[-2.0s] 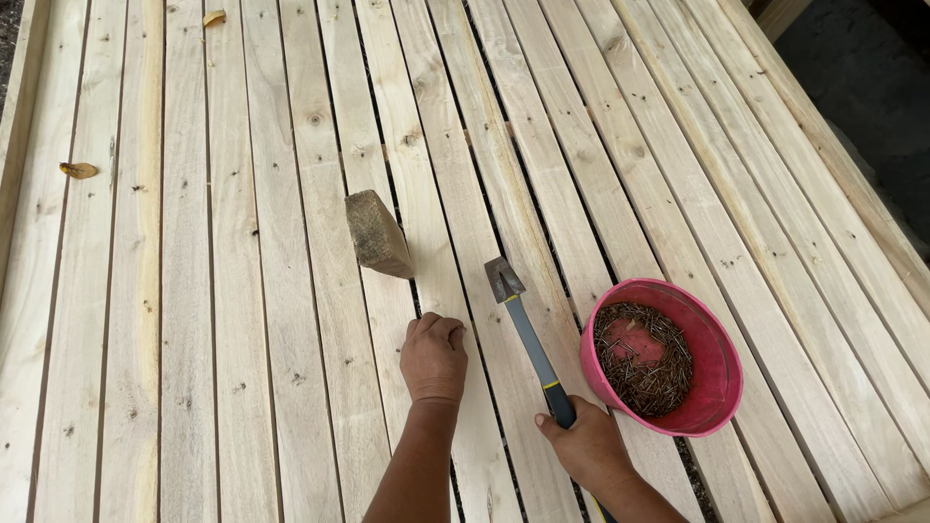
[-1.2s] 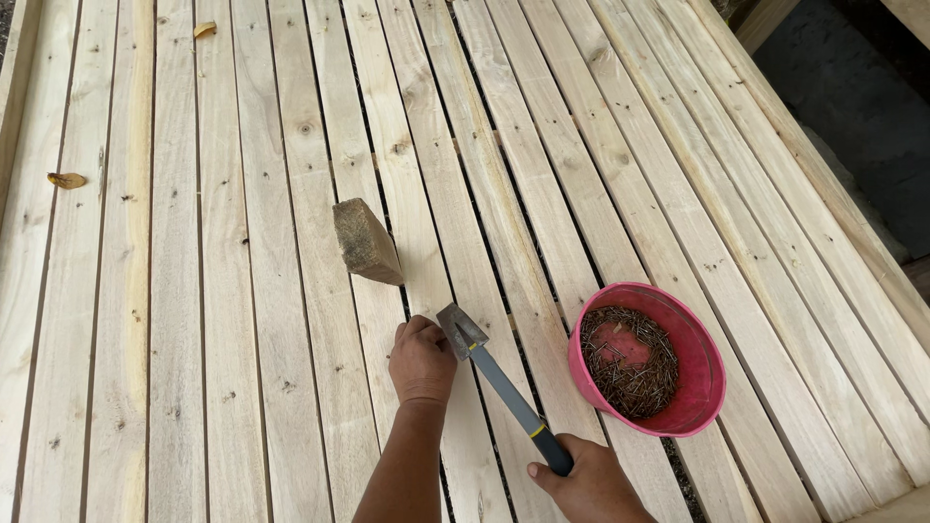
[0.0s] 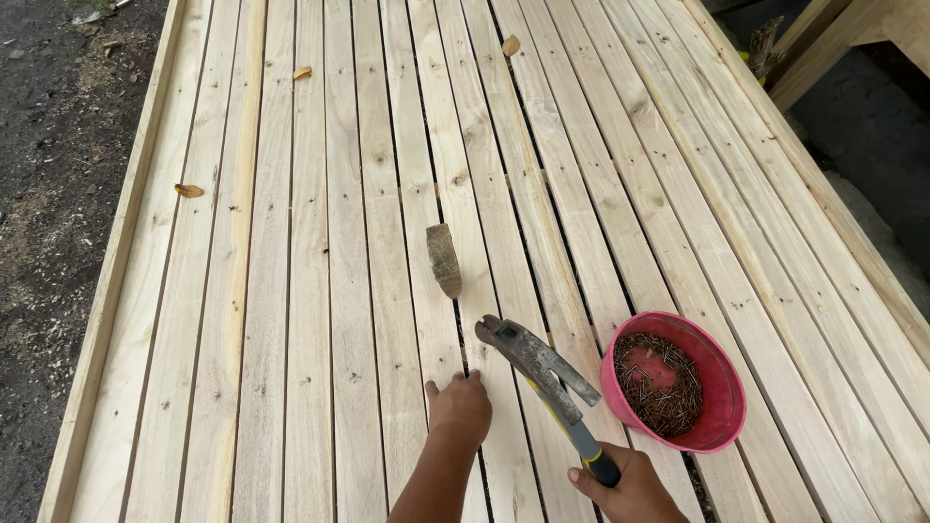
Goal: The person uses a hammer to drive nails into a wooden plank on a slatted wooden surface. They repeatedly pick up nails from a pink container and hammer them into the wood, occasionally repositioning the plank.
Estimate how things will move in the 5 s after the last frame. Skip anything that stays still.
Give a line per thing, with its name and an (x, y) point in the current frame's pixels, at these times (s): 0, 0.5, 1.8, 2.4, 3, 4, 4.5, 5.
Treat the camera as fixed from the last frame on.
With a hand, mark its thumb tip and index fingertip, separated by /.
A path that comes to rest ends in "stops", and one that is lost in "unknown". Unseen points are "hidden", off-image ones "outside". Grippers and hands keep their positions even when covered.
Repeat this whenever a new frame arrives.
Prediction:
claw hammer with grey and yellow handle: (562, 408) (553, 407) (545, 396) (534, 375) (510, 348) (517, 378) (519, 388) (530, 375)
wooden wedge block: (443, 260) (443, 260) (443, 260) (450, 274) (456, 287) (372, 357) (381, 361) (370, 300)
left hand: (470, 398)/(473, 377) (467, 392)/(471, 375) (437, 374)/(441, 337) (465, 236)/(456, 226) (459, 242)/(461, 270) (372, 345)/(388, 372) (376, 346)/(395, 369) (371, 320)/(354, 302)
right hand: (569, 469)/(581, 467) (565, 455)/(582, 461) (547, 450)/(565, 462) (517, 394)/(545, 421) (498, 371)/(532, 394) (508, 409)/(540, 432) (510, 416)/(541, 440) (533, 413)/(559, 429)

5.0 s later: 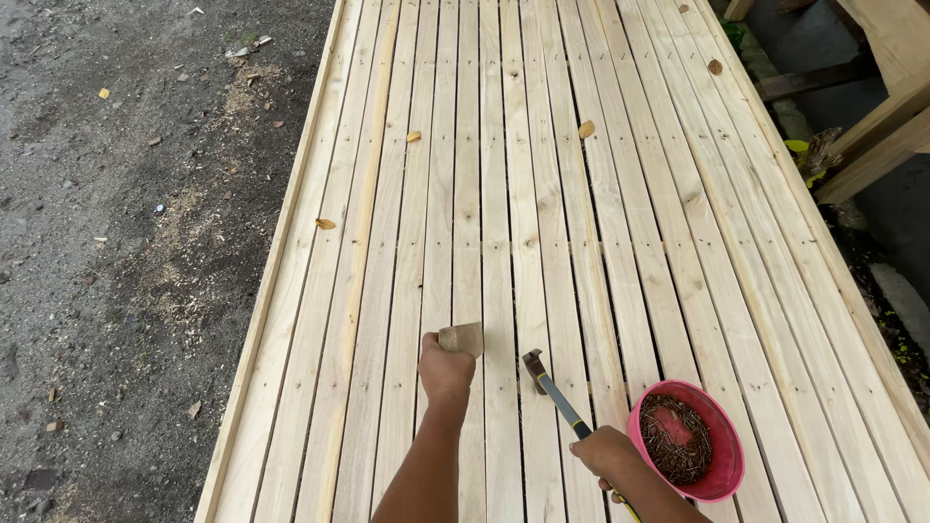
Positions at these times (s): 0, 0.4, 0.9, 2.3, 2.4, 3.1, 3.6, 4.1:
claw hammer with grey and yellow handle: (573, 417) (570, 356) (571, 354) (575, 412) (569, 418) (556, 402) (556, 406) (558, 414)
wooden wedge block: (462, 340) (470, 331) (475, 322) (482, 305) (481, 302) (485, 304) (487, 309) (485, 313)
left hand: (462, 356)/(450, 339) (484, 338)/(465, 326) (502, 329)/(473, 319) (493, 327)/(480, 305) (490, 325)/(480, 306) (493, 330)/(488, 316) (494, 335)/(488, 320) (493, 338)/(487, 323)
right hand: (571, 448)/(591, 465) (572, 393)/(592, 396) (579, 390)/(595, 389) (582, 453)/(589, 439) (570, 453)/(575, 438) (562, 444)/(577, 441) (558, 448)/(570, 450) (557, 449)/(569, 445)

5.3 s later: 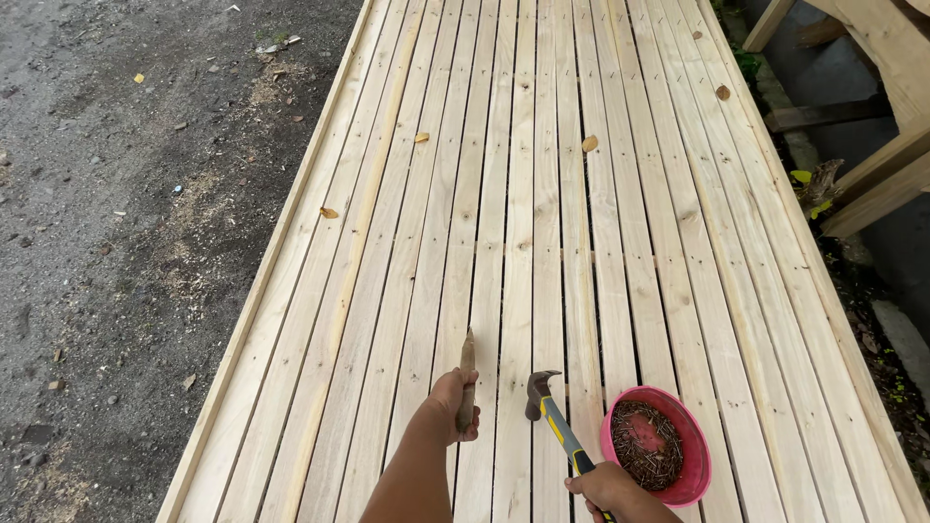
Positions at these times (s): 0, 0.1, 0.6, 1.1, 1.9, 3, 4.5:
claw hammer with grey and yellow handle: (568, 439) (555, 435) (509, 430) (420, 482) (349, 513) outside (316, 477)
wooden wedge block: (466, 381) (464, 387) (420, 448) (293, 509) (189, 520) outside hidden
left hand: (474, 367)/(471, 379) (472, 376)/(468, 395) (423, 433)/(421, 460) (301, 490)/(297, 516) (177, 509)/outside (211, 493)/outside (241, 477)/(238, 489)
right hand: (563, 475)/(585, 488) (548, 478)/(573, 494) (505, 465)/(533, 480) outside outside outside (321, 506)/(343, 495)

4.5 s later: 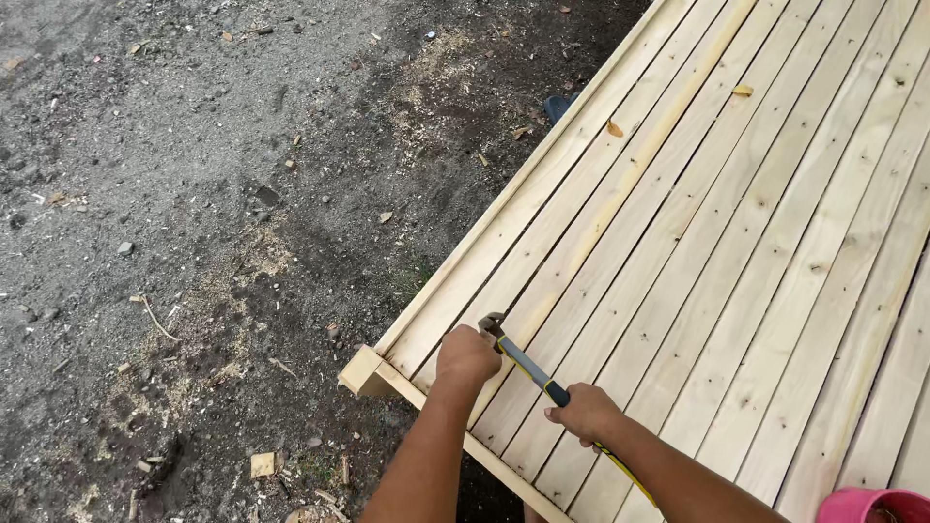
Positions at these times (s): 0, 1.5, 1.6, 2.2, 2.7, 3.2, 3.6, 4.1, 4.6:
claw hammer with grey and yellow handle: (546, 384) (536, 329) (537, 326) (531, 323) (522, 321) stops
wooden wedge block: hidden (455, 328) (452, 327) (454, 339) (481, 321) (471, 341) (478, 316) (432, 372) (432, 400)
left hand: (494, 346)/(482, 353) (459, 332)/(451, 334) (457, 328)/(446, 328) (457, 333)/(447, 330) (489, 335)/(473, 327) (481, 339)/(447, 336) (500, 311)/(464, 308) (397, 371)/(375, 389) (414, 389)/(393, 411)
right hand: (545, 412)/(567, 415) (550, 349)/(563, 348) (551, 349)/(562, 343) (550, 347)/(559, 336) (541, 346)/(551, 339) (535, 346)/(545, 340) stops

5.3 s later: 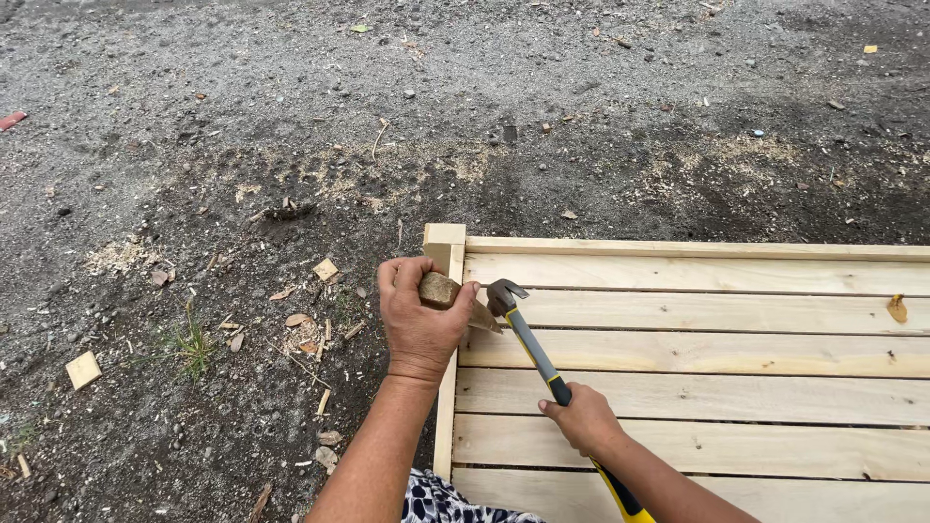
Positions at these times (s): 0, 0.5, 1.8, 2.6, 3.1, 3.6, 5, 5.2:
claw hammer with grey and yellow handle: (551, 375) (547, 375) (537, 355) (539, 358) (541, 358) (542, 357) (565, 358) (565, 358)
wooden wedge block: (459, 301) (469, 295) (458, 304) (452, 307) (456, 301) (452, 306) (491, 318) (486, 319)
left hand: (474, 286)/(437, 268) (478, 281)/(451, 239) (458, 293)/(433, 254) (453, 298)/(428, 262) (456, 277)/(429, 245) (454, 288)/(424, 252) (497, 283)/(454, 257) (487, 283)/(444, 257)
right hand: (542, 401)/(561, 409) (543, 415)/(558, 418) (534, 390)/(550, 391) (537, 391)/(554, 396) (541, 387)/(562, 391) (546, 386)/(561, 385) (565, 395)/(586, 398) (564, 395)/(592, 403)

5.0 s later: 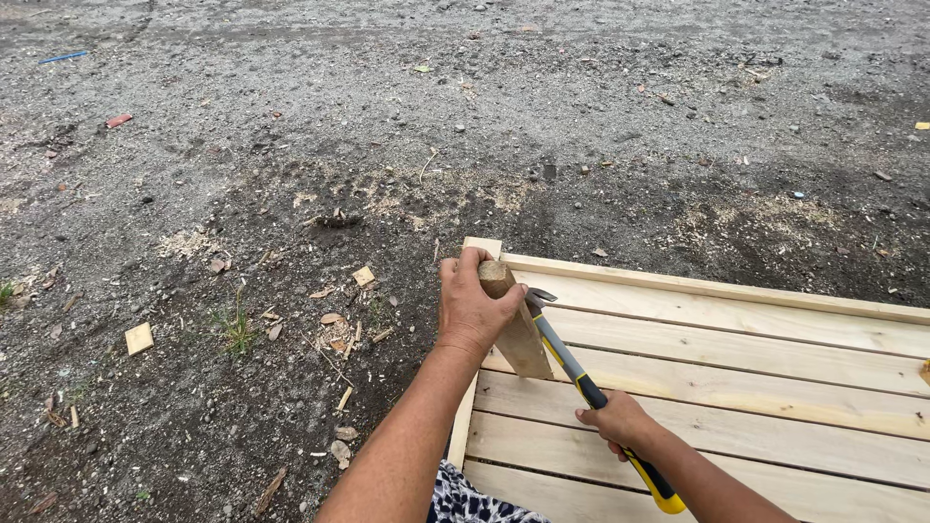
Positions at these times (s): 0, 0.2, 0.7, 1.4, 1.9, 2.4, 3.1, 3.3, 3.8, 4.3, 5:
claw hammer with grey and yellow handle: (580, 378) (580, 378) (580, 382) (614, 332) (654, 337) (667, 351) (672, 342) (711, 316) (695, 331) (726, 311) (659, 356)
wooden wedge block: (514, 321) (510, 321) (514, 325) (536, 316) (532, 318) (538, 325) (540, 330) (541, 331) (544, 335) stops
left hand: (523, 290)/(488, 263) (514, 289)/(480, 262) (524, 300)/(488, 270) (544, 309)/(530, 273) (538, 305)/(525, 283) (537, 305)/(524, 282) (533, 321)/(524, 295) (535, 318)/(528, 294) (536, 329)/(527, 304) (535, 330)/(527, 304) (533, 337)/(524, 306)
right hand: (576, 413)/(597, 419) (575, 414)/(602, 424) (576, 417)/(596, 421) (598, 361)/(621, 380) (639, 377)/(669, 389) (657, 389)/(708, 402) (658, 381)/(709, 406) (684, 359)/(715, 384) (680, 374)/(720, 397) (709, 363)/(722, 380) (643, 395)/(669, 404)

